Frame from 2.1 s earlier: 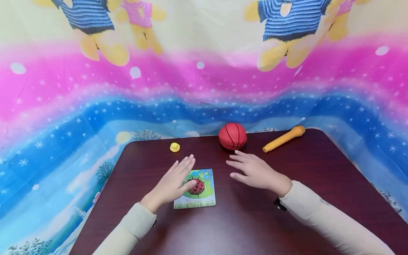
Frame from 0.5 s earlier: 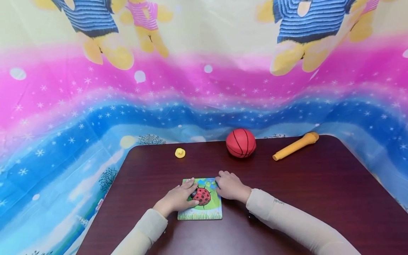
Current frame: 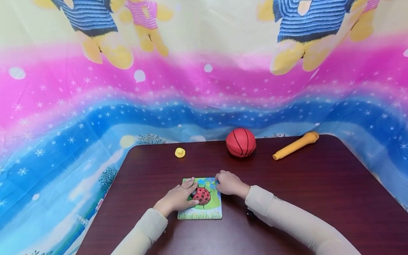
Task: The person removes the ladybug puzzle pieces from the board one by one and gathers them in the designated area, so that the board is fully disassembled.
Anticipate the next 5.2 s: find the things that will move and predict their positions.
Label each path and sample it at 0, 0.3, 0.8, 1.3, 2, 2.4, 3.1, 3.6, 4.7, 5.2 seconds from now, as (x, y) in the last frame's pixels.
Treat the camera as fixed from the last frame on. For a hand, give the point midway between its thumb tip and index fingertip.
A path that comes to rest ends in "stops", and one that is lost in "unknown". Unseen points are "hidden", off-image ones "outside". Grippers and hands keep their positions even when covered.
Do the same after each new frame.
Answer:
blue-green corner puzzle piece: (212, 184) (212, 184) (212, 184) (212, 184) (212, 184) (212, 185) (211, 184) (227, 175) (286, 173) (292, 177)
right hand: (218, 185) (219, 184) (219, 184) (218, 182) (216, 185) (216, 184) (218, 180) (233, 170) (292, 167) (298, 171)

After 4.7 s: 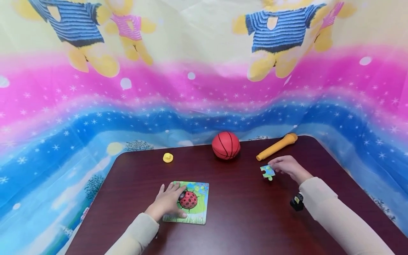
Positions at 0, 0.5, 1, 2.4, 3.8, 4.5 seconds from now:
right hand: (272, 165) (278, 170) (279, 170) (278, 169) (266, 163) (255, 168)

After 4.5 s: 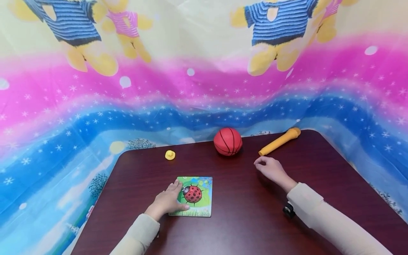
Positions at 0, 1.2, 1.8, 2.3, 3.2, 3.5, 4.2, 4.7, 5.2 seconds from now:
right hand: (258, 164) (229, 171) (209, 178) (202, 181) (202, 186) (202, 186) stops

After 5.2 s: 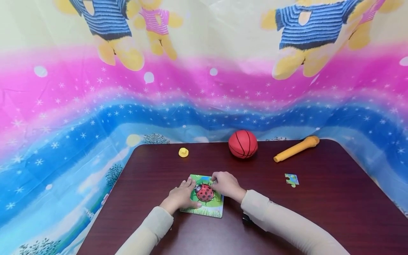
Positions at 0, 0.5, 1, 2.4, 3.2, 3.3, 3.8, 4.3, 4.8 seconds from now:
blue, green and red edge puzzle piece: (205, 181) (204, 181) (206, 181) (206, 182) (206, 181) (206, 181) (204, 179) (224, 168) (250, 171)
right hand: (213, 185) (211, 183) (214, 185) (216, 185) (216, 183) (215, 182) (211, 178) (231, 167) (259, 171)

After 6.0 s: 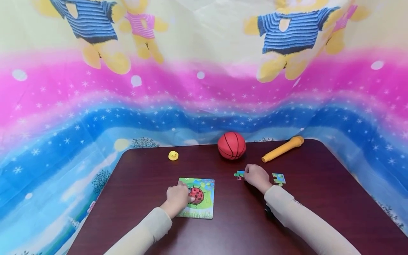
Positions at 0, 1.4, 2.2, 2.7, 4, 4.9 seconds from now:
left hand: (191, 194) (181, 197) stops
right hand: (248, 175) (197, 187) (191, 196) (190, 190) (188, 183) (189, 179)

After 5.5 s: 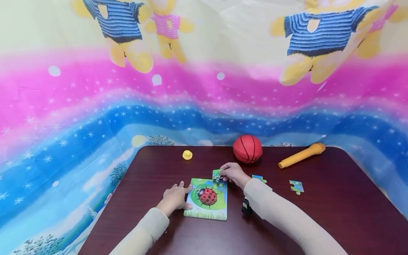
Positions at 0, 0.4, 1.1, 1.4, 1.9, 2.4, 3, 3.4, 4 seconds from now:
green corner puzzle piece with ladybug head: (218, 175) (230, 176) (236, 178) stops
left hand: (194, 197) (194, 197) (195, 198) (194, 198) (194, 198) (197, 201) (207, 213) stops
right hand: (222, 172) (234, 173) (241, 177) (241, 177) (239, 176) (220, 202) (216, 207) (217, 205) (219, 201)

